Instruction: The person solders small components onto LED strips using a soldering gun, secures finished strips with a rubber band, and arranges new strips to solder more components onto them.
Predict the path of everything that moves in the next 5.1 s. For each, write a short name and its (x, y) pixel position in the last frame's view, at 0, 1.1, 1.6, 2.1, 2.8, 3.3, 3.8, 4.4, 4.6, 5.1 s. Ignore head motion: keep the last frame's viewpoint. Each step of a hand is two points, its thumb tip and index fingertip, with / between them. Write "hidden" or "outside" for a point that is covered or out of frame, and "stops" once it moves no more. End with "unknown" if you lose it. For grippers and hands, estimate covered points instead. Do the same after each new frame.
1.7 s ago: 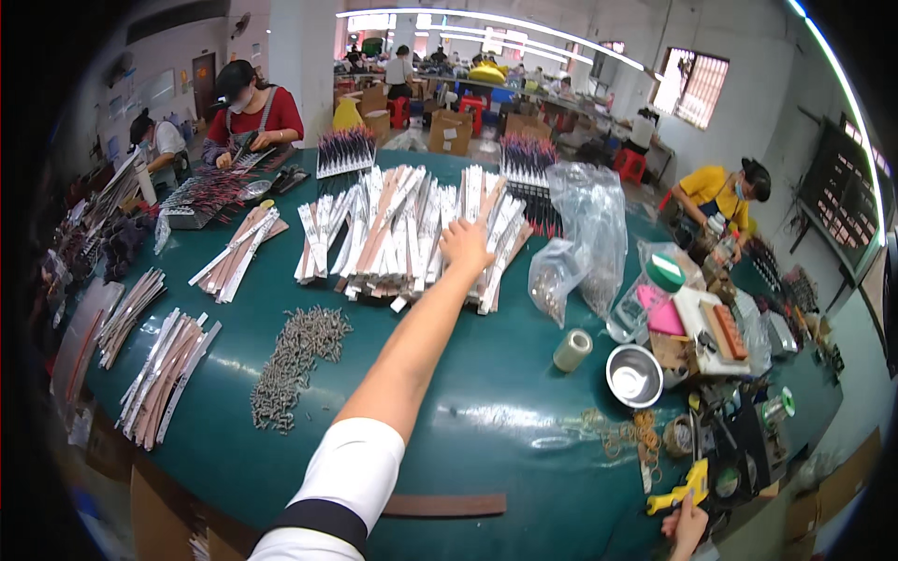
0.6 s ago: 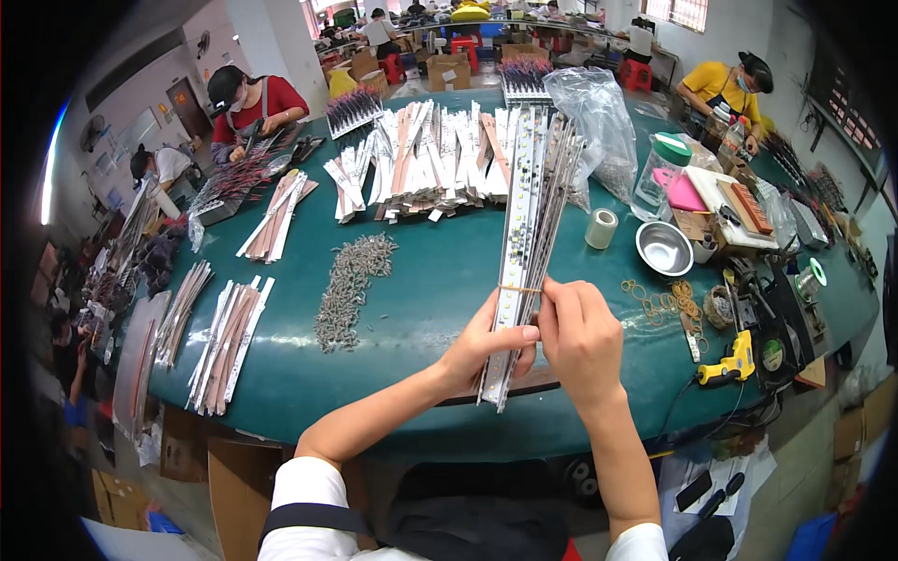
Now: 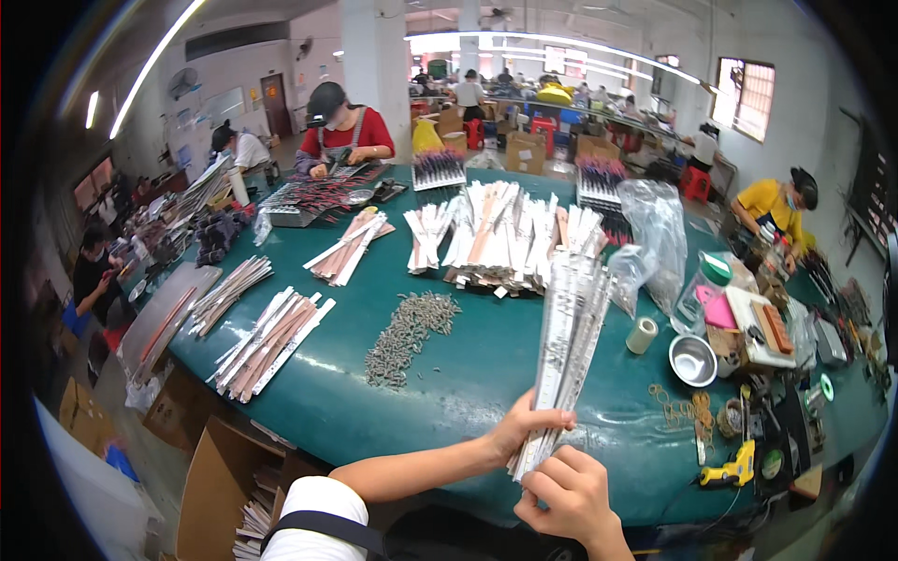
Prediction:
yellow soldering gun: (741, 464) (739, 451) (744, 449) (785, 514) (774, 520) (694, 471) (585, 415) (618, 445) (627, 464) (623, 480)
bundle of LED strips: (564, 358) (626, 403) (635, 403) (636, 391) stops
white LED strip: hidden hidden hidden hidden hidden (527, 430) (534, 429) (536, 434) (560, 431) (587, 450)
left hand: (563, 416)/(572, 388) (590, 377)/(627, 370) (612, 399)/(642, 383) (625, 394)/(638, 391) (594, 323)/(602, 313) (494, 440)/(525, 441) (490, 446)/(512, 428) (523, 428)/(549, 426) (545, 422)/(554, 420) (559, 433)/(571, 429)
right hand: (532, 489)/(535, 485) (722, 456)/(717, 486) (733, 468)/(725, 477) (761, 515)/(771, 497) (760, 531)/(780, 507) (699, 508)/(703, 467) (607, 459)/(594, 422) (633, 491)/(631, 453) (622, 503)/(642, 467) (620, 495)/(638, 482)

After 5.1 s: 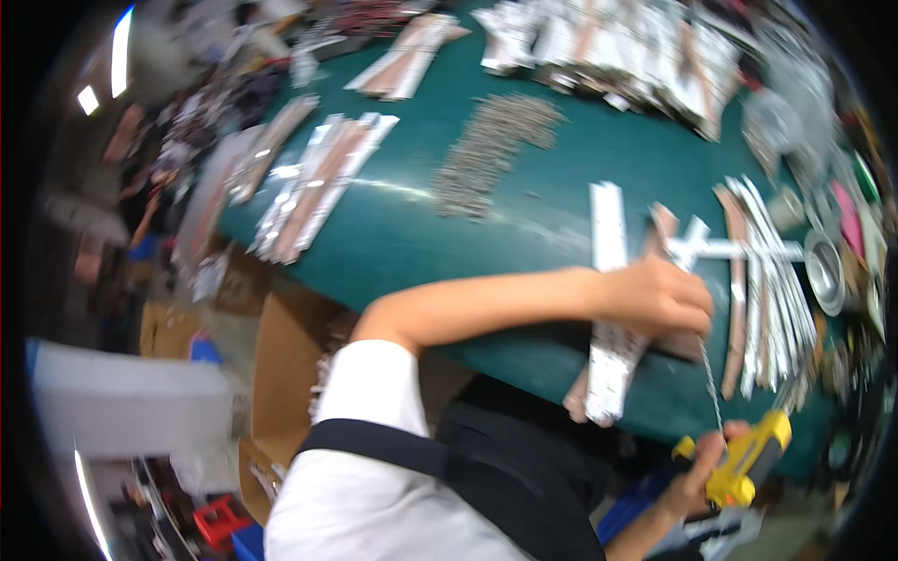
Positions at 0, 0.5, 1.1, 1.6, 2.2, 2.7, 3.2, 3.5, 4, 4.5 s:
yellow soldering gun: (749, 457) (737, 497) (658, 437) (696, 445) (712, 445) (706, 443) (699, 441) (709, 455) (720, 461) (724, 460)
white LED strip: (706, 358) (689, 333) (692, 315) (702, 314) stops
white LED strip: hidden (602, 293) (607, 305) (633, 316) (684, 344) (682, 313) stops
white LED strip: (668, 318) (668, 318) (668, 318) (668, 318) (668, 318) (674, 344) (663, 330) stops
left hand: (684, 328)/(701, 329) (578, 346)/(613, 343) (574, 323)/(609, 325) (620, 313)/(641, 311) (665, 357)/(680, 357) (653, 351)/(679, 333) (656, 330)/(675, 307) (620, 276)/(651, 303) (616, 267)/(634, 277) (604, 283)/(631, 290)
right hand: (721, 436)/(744, 427) (721, 458)/(730, 459) (645, 425)/(703, 412) (661, 431)/(733, 408) (673, 434)/(739, 406) unknown

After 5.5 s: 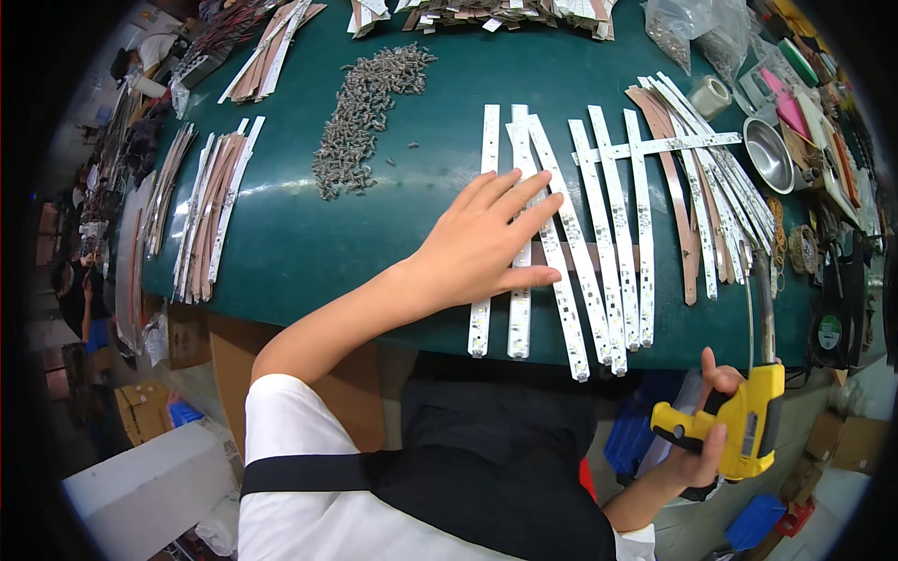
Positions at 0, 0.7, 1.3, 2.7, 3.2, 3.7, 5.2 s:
yellow soldering gun: (749, 421) (731, 407) (684, 367) (604, 317) (623, 317) (641, 318) (711, 365)
small gray component: hidden hidden (474, 166) (498, 201) (498, 200) (498, 200) hidden
left hand: (547, 277)/(554, 201) (555, 249)/(558, 189) (464, 171)/(465, 163) (490, 206)/(490, 197) (490, 206)/(490, 197) (490, 206)/(491, 197) (498, 208)/(504, 199)
right hand: (714, 426)/(746, 368) (701, 426)/(732, 346) (662, 405)/(657, 324) (559, 345)/(570, 296) (572, 338)/(584, 290) (592, 342)/(600, 293) (679, 383)/(680, 329)

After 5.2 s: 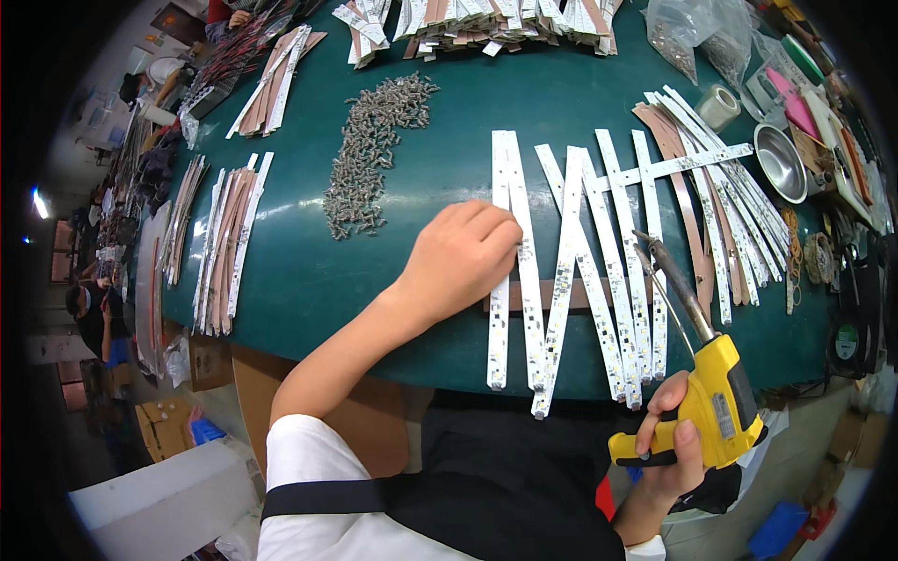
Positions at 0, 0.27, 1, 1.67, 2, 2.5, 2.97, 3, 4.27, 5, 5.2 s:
yellow soldering gun: (720, 401) (728, 402) (731, 398) (697, 393) (690, 387) (685, 385) (684, 385) (684, 385) (629, 339) (630, 331) (623, 331)
left hand: (509, 246)/(514, 238) (548, 265)/(555, 254) (494, 270)/(498, 260) (500, 238)/(506, 230) (498, 236)/(502, 224) stops
right hand: (686, 421)/(690, 364) (695, 420)/(698, 363) (700, 415)/(708, 356) (663, 416)/(667, 347) (654, 411)/(655, 347) (646, 411)/(652, 345) (643, 410)/(650, 343) (643, 410)/(649, 344) (586, 361)/(595, 316) (588, 355)/(595, 310) (579, 355)/(589, 310)

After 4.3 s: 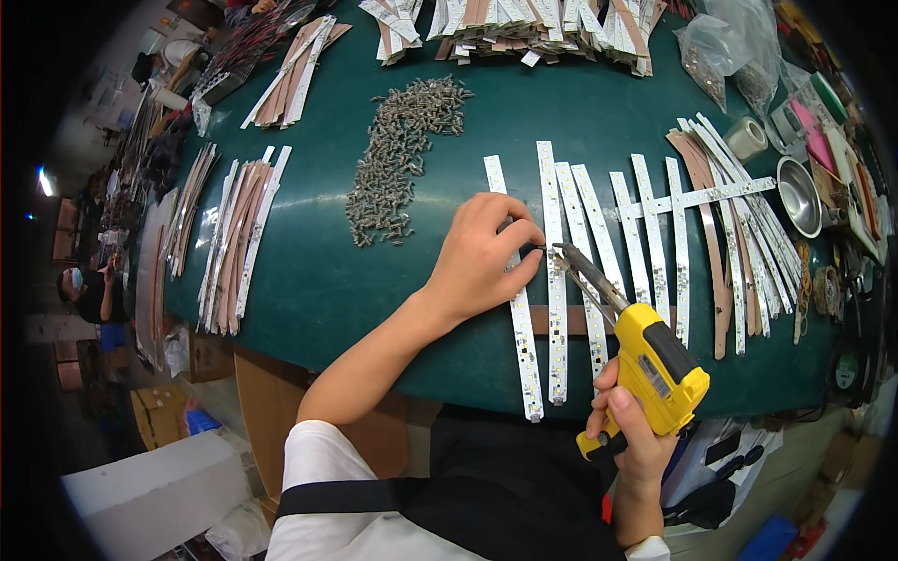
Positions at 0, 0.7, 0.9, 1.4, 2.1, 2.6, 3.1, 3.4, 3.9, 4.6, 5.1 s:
yellow soldering gun: (657, 369) (659, 362) (651, 361) (649, 366) (642, 365) (652, 367) (672, 382) (717, 420) (760, 414) (773, 407) (782, 392)
white LED strip: (518, 289) (518, 289) (518, 289) (518, 289) (518, 289) (518, 289) (518, 289) (518, 289) (513, 283) (522, 252) (230, 222)
white LED strip: (556, 272) (556, 272) (556, 272) (556, 272) (556, 272) (556, 272) (556, 272) (556, 272) (552, 269) (551, 247) (243, 211)
right hand: (616, 389)/(624, 344) (618, 384)/(625, 338) (609, 383)/(619, 338) (601, 386)/(612, 342) (596, 390)/(612, 346) (606, 389)/(615, 346) (623, 402)/(634, 354) (680, 438)/(691, 380) (731, 430)/(735, 392) (751, 417)/(756, 385) (763, 409)/(772, 372)

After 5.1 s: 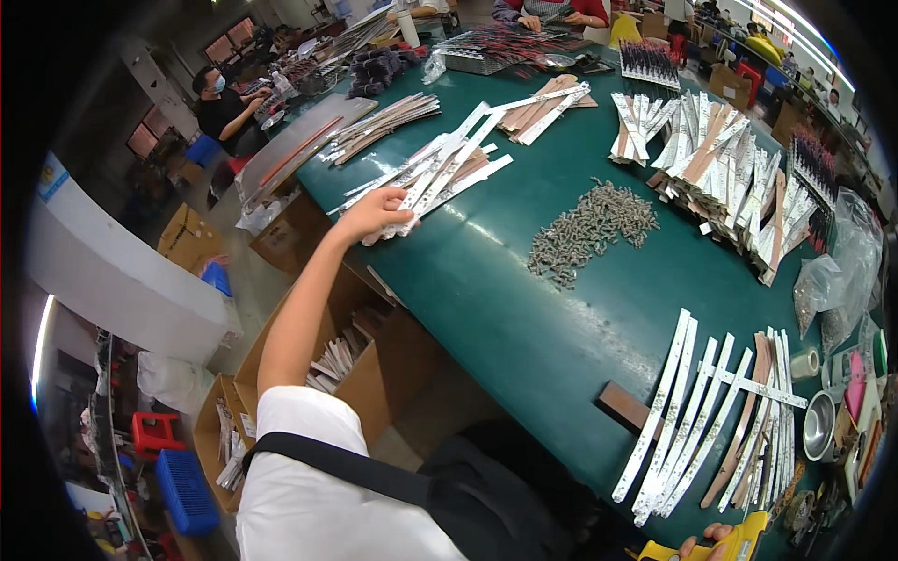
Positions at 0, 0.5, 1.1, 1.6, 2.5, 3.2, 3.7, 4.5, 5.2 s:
yellow soldering gun: (742, 539) (742, 534) (746, 531) (747, 541) (748, 560) outside outside (710, 547) (705, 555)
white LED strip: (435, 165) (478, 191) (488, 216) (488, 216) (504, 204) (448, 201) stops
white LED strip: (453, 168) (493, 197) (504, 222) (504, 222) (518, 210) (451, 204) stops
pile of white and copper strips: (425, 182) (425, 182) (428, 177) (414, 159) (404, 157) stops
left hand: (415, 214)/(416, 201) (439, 232)/(443, 224) (441, 207)/(433, 169) (412, 183)/(401, 149) (484, 240)/(485, 211) (585, 258)/(592, 252) (600, 252)/(602, 245) (660, 409)/(672, 408) (683, 435)/(684, 434)
right hand: (724, 544)/(741, 523) (727, 537)/(749, 513) (727, 542)/(744, 523) outside/(744, 548) outside/(760, 545) outside/(733, 550) outside/(721, 548) (690, 553)/(711, 517) (689, 559)/(713, 522)

